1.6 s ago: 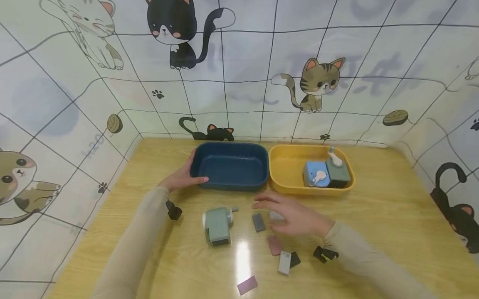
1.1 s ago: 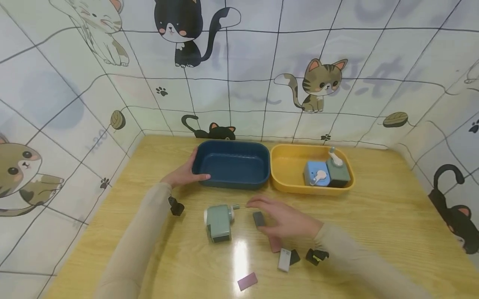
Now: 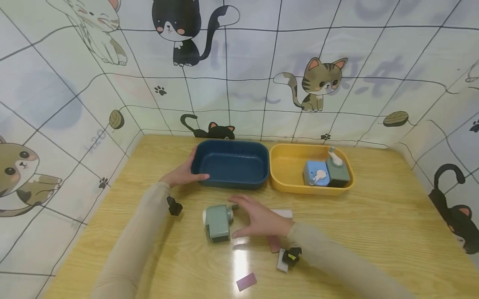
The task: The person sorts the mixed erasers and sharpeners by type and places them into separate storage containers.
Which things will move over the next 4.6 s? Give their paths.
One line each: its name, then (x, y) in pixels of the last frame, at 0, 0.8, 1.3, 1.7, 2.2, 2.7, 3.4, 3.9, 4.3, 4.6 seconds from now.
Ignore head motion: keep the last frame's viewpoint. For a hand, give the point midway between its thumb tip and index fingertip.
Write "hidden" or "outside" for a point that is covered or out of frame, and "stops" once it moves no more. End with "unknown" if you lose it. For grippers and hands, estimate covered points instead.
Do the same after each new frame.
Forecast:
pale green crank pencil sharpener: (218, 223) (218, 222) (218, 222) (217, 222) (219, 219) (224, 213) (233, 205) (241, 200) (246, 196) (252, 193)
right hand: (232, 217) (226, 218) (223, 220) (221, 221) (222, 219) (227, 213) (236, 205) (243, 200) (248, 197) (255, 193)

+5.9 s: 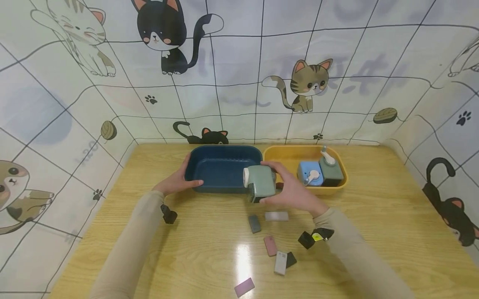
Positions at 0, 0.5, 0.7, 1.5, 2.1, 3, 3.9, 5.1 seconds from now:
pale green crank pencil sharpener: (260, 183) (268, 178) (272, 176) (279, 168) (280, 168) (278, 169) (280, 174) (281, 175)
right hand: (263, 182) (271, 177) (275, 175) (282, 167) (284, 166) (281, 169) (282, 174) (288, 189)

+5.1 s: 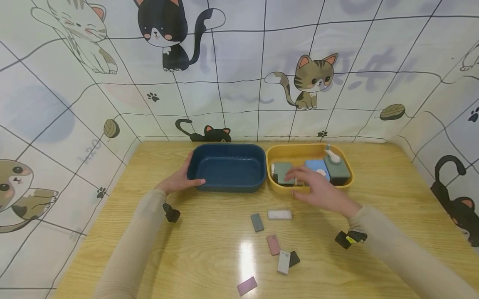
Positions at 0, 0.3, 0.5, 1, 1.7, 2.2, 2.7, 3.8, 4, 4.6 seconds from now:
long white eraser: (280, 215) (280, 215) (280, 215) (280, 215) (280, 214) (279, 215) (276, 216) (263, 215) (262, 214) (258, 214)
right hand: (291, 188) (288, 202) (286, 209) (282, 214) (281, 214) (279, 217) (276, 217) (264, 216) (261, 216) (257, 215)

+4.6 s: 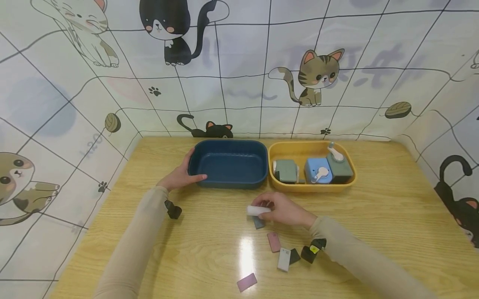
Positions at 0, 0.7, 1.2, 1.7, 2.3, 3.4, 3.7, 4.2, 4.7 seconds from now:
long white eraser: (259, 211) (255, 204) (251, 199) (250, 191) (248, 181) (241, 157) (241, 150) (238, 144) (238, 143)
right hand: (258, 212) (256, 205) (253, 200) (252, 192) (248, 182) (242, 157) (241, 150) (240, 143) (241, 142)

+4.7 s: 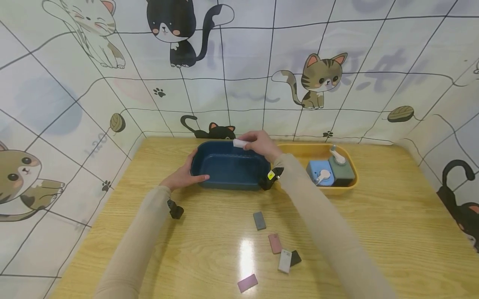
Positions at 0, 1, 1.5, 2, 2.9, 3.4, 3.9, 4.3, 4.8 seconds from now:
long white eraser: (242, 144) (245, 165) stops
right hand: (244, 144) (243, 150) (244, 152) (246, 157) (243, 176) (244, 185) (246, 193) (250, 205) (257, 212)

